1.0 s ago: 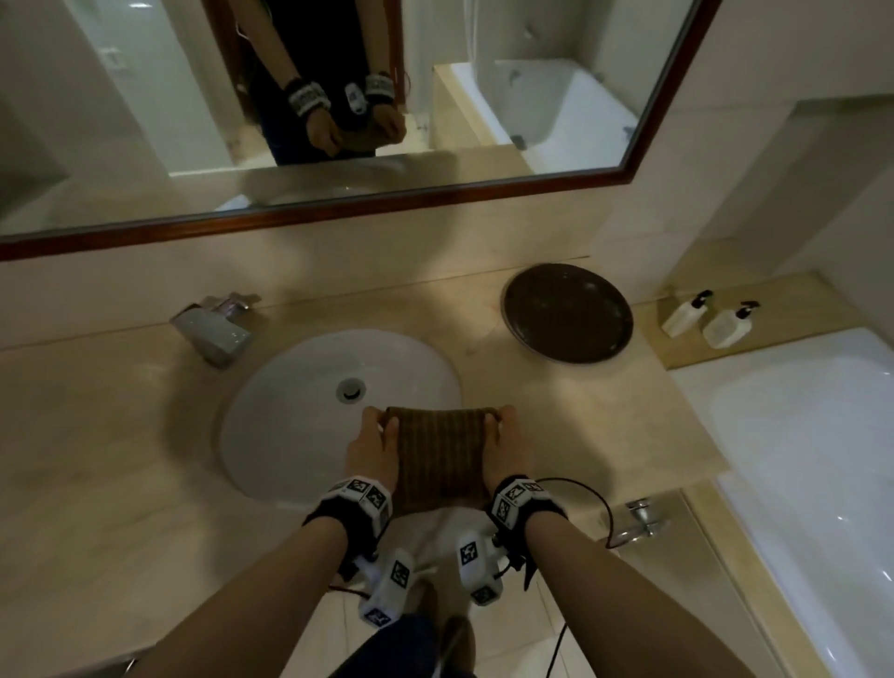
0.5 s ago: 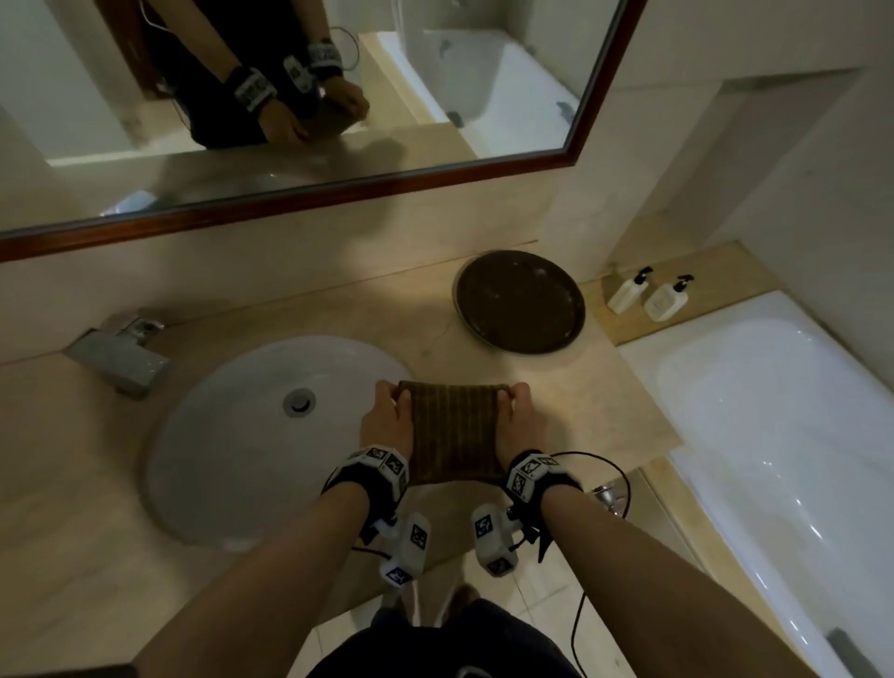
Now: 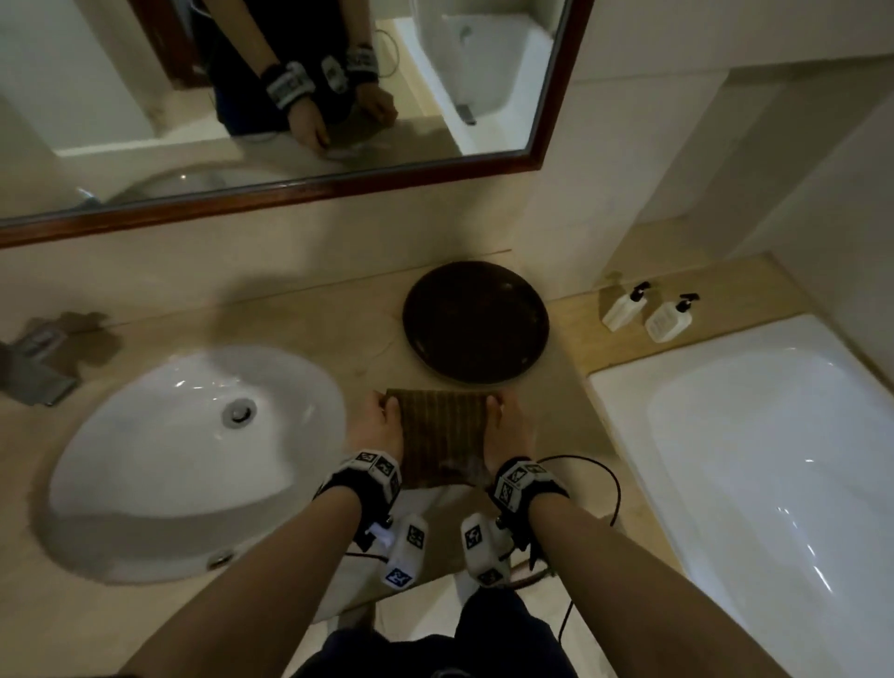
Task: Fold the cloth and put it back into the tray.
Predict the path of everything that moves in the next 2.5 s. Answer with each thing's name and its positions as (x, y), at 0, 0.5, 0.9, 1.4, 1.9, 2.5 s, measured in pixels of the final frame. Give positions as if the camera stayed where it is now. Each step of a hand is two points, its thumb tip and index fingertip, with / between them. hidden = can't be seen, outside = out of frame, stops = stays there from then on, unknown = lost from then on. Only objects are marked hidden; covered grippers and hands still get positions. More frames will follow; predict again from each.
folded brown striped cloth: (441, 436) (507, 411) (490, 366) (479, 326) (476, 319) (481, 316)
left hand: (390, 395)/(389, 408) (453, 388)/(450, 397) (441, 344)/(437, 350) (439, 303)/(431, 306) (438, 297)/(423, 301) (446, 291)/(439, 298)
right hand: (493, 394)/(486, 402) (545, 363)/(538, 367) (529, 324)/(526, 329) (516, 288)/(518, 296) (507, 287)/(513, 291) (515, 277)/(511, 296)

